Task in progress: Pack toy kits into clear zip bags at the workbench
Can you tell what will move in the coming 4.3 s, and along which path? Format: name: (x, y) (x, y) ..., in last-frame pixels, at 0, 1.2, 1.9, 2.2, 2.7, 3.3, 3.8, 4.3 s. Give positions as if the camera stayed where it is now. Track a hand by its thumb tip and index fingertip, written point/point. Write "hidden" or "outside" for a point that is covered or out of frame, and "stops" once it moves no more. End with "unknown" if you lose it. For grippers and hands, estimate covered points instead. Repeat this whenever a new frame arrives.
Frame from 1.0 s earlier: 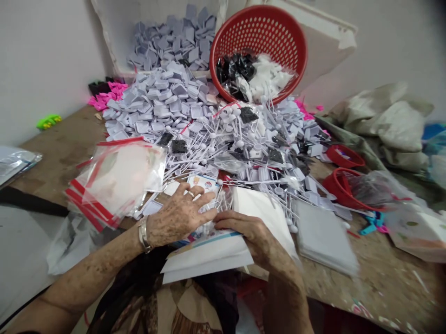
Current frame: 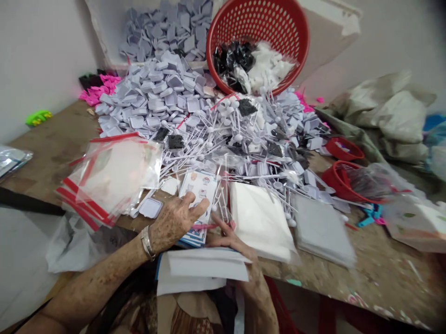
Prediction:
clear zip bag with red strip: (215, 202) (224, 201) stops
white sheets with blue-edged card: (203, 269) (228, 264) (219, 261) (225, 253) (223, 253) (218, 258) (224, 265) (216, 260)
left hand: (193, 209)/(205, 202) (196, 221)/(208, 209) (202, 221)/(211, 210) (195, 223)/(204, 212) (194, 231)/(203, 218) (213, 221)/(215, 219) (221, 225)/(223, 224) (211, 222)/(216, 218)
right hand: (218, 254)/(209, 246) (240, 268)/(235, 268) (235, 265)/(227, 267) (236, 261)/(228, 263) (221, 261)/(218, 275) (221, 263)/(217, 270) (221, 265)/(217, 273) (214, 267)/(209, 264)

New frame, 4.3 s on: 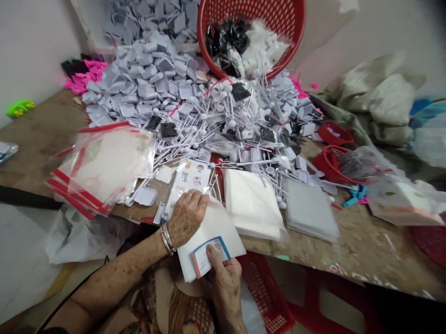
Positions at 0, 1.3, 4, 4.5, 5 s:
white sheets with blue-edged card: (210, 241) (212, 215) (229, 196) (220, 181) (193, 197)
left hand: (205, 207)/(210, 203) (227, 245)/(231, 236) (222, 207)/(223, 206) (216, 222)/(221, 218) (194, 190)/(194, 175)
right hand: (209, 247)/(205, 245) (215, 243)/(218, 235) (224, 214)/(223, 213) (218, 199)/(212, 205) unknown

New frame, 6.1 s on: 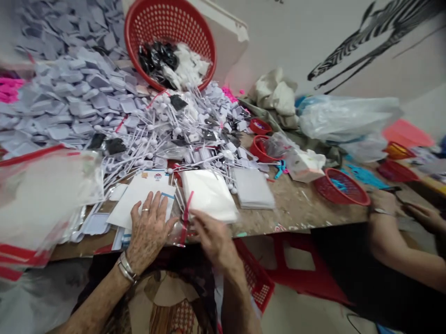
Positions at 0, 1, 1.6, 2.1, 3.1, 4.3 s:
clear zip bag with red strip: (180, 213) (167, 212) stops
translucent mesh sheet: hidden (251, 235) (196, 238) (192, 234) (184, 239) (166, 218)
left hand: (174, 216)/(168, 198) (162, 224)/(166, 206) (149, 229)/(156, 217) (144, 236)/(145, 221) (144, 205)/(143, 191) (166, 250)/(165, 219)
right hand: (201, 216)/(195, 204) (275, 232)/(282, 224) (210, 225)/(214, 220) (210, 231)/(215, 223) (198, 227)/(204, 223) (173, 226)/(183, 216)

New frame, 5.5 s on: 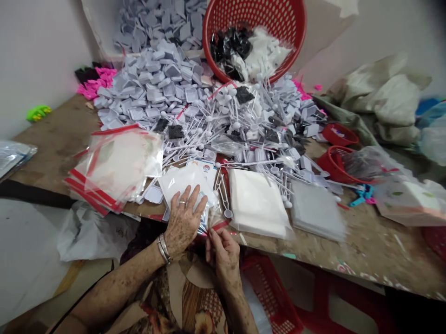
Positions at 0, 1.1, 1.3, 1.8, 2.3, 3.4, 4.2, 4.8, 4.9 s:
clear zip bag with red strip: (217, 212) (215, 212) (216, 214) (216, 214) (216, 214) (216, 214) (216, 214) (218, 201) (218, 201)
translucent mesh sheet: (194, 204) (199, 194) stops
small lavender plastic tray: hidden hidden hidden hidden (186, 98) (259, 202) (240, 222) (211, 196) (210, 196)
left hand: (199, 214)/(207, 197) (188, 184)/(183, 166) (199, 188)/(200, 169) (223, 206)/(221, 187) unknown
right hand: (211, 228)/(210, 242) (221, 220)/(219, 222) (227, 173)/(222, 175) (188, 104)/(188, 94) (185, 97)/(183, 100) (261, 209)/(259, 196) (244, 230)/(241, 213) (214, 208)/(217, 206) (212, 205)/(214, 208)

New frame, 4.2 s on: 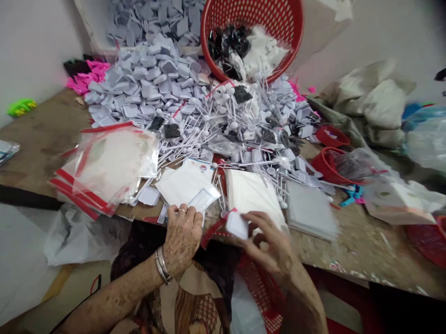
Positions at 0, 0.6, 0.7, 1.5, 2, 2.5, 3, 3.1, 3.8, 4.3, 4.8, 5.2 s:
clear zip bag with red strip: (213, 215) (214, 202) (214, 202) (219, 193) stops
small lavender plastic tray: (237, 225) (207, 198) (206, 197) (198, 187) (193, 182) (194, 180) (192, 176) (193, 175) hidden hidden hidden hidden
left hand: (195, 221)/(198, 221) (201, 201)/(196, 192) (195, 189)/(189, 176) (198, 188)/(191, 169) (185, 186)/(188, 168) (184, 183)/(188, 170) (186, 180)/(189, 166) (188, 181)/(192, 166) (190, 184)/(201, 170) (196, 185)/(204, 172) (192, 187)/(204, 172) (193, 189)/(204, 174)
right hand: (241, 232)/(238, 215) (210, 210)/(213, 208) (208, 207)/(211, 210) (205, 206)/(198, 191) (207, 207)/(196, 193) (203, 205)/(197, 188) (199, 201)/(194, 187) (198, 200)/(193, 185) (208, 209)/(195, 192) (220, 178)/(206, 170) (195, 100)/(186, 91) (192, 104)/(187, 101)

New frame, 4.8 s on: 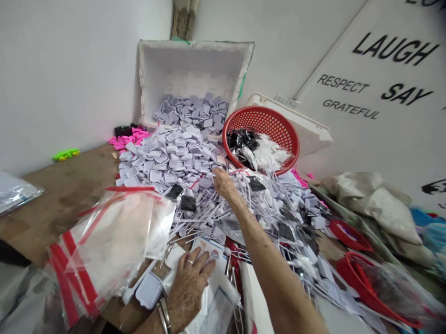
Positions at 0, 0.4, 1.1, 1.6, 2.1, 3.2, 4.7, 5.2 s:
left hand: (200, 280)/(216, 260) (200, 283)/(216, 262) (203, 279)/(214, 263) (201, 278)/(215, 263) (198, 277)/(215, 262) (202, 271)/(212, 259) (213, 279)/(212, 254) outside/(250, 333)
right hand: (216, 178)/(209, 169) (211, 178)/(206, 174) (225, 189)/(221, 186) (237, 192)/(234, 192) (235, 192)/(232, 189) (241, 199)/(233, 194) outside/(301, 323) outside

